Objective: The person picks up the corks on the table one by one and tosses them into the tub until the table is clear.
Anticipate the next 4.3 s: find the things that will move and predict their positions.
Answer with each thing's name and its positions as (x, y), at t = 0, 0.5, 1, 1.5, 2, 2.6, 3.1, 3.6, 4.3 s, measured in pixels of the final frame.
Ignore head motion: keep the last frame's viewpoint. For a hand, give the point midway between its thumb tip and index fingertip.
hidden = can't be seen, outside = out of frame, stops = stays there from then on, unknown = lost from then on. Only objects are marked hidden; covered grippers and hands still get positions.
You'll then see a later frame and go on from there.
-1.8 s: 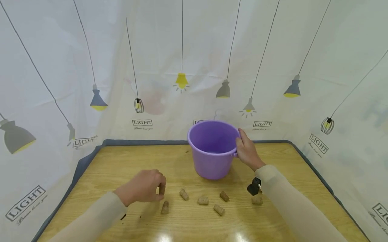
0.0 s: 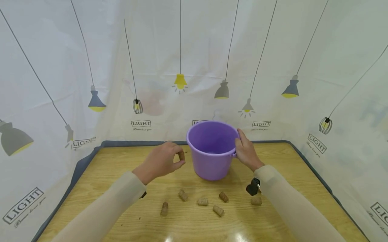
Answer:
brown cork: (181, 155) (190, 149) (197, 143) (201, 138) (204, 136) hidden hidden hidden hidden
left hand: (184, 159) (192, 152) (199, 147) (203, 142) (207, 140) (210, 138) (208, 137) (204, 139) (194, 146)

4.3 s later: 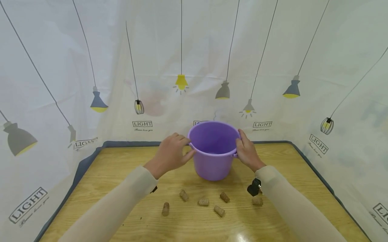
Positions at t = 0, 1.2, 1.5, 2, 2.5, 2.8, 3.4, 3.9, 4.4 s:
left hand: (195, 146) (180, 165) (177, 172) (174, 182) (171, 195) (168, 200) (166, 205) (167, 206) (168, 201)

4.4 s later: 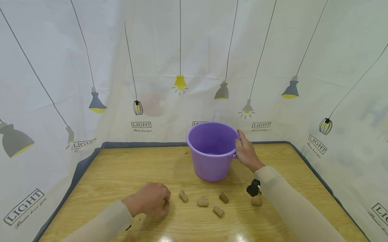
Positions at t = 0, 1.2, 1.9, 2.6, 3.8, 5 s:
brown tapered cork: (167, 206) (180, 182) (188, 163) (196, 151) (207, 140) hidden
left hand: (167, 202) (181, 180) (189, 165) (197, 152) (207, 143) (210, 140)

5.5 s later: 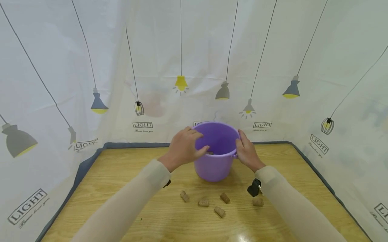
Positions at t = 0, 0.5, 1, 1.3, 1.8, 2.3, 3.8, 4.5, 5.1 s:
left hand: (206, 142) (201, 144) (196, 148) (193, 152) (191, 158) (189, 168) (186, 194) stops

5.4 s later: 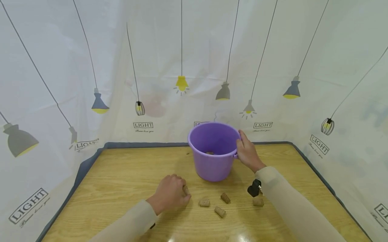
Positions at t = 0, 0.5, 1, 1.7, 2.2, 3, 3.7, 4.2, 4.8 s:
light tan cork: (186, 190) (188, 182) (191, 172) (197, 158) (201, 148) (207, 142) (209, 139) (211, 140) hidden
left hand: (188, 190) (191, 183) (194, 173) (199, 159) (203, 151) (209, 145) (212, 141) (213, 143) (211, 140)

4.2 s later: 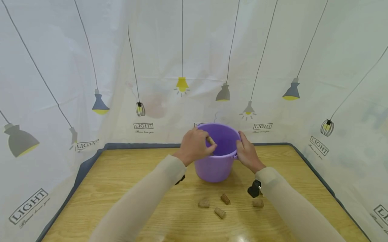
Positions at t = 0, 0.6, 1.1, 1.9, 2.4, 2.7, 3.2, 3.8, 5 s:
left hand: (213, 144) (211, 141) (209, 141) (205, 145) (205, 150) (203, 155) (200, 159) (198, 170) (205, 190)

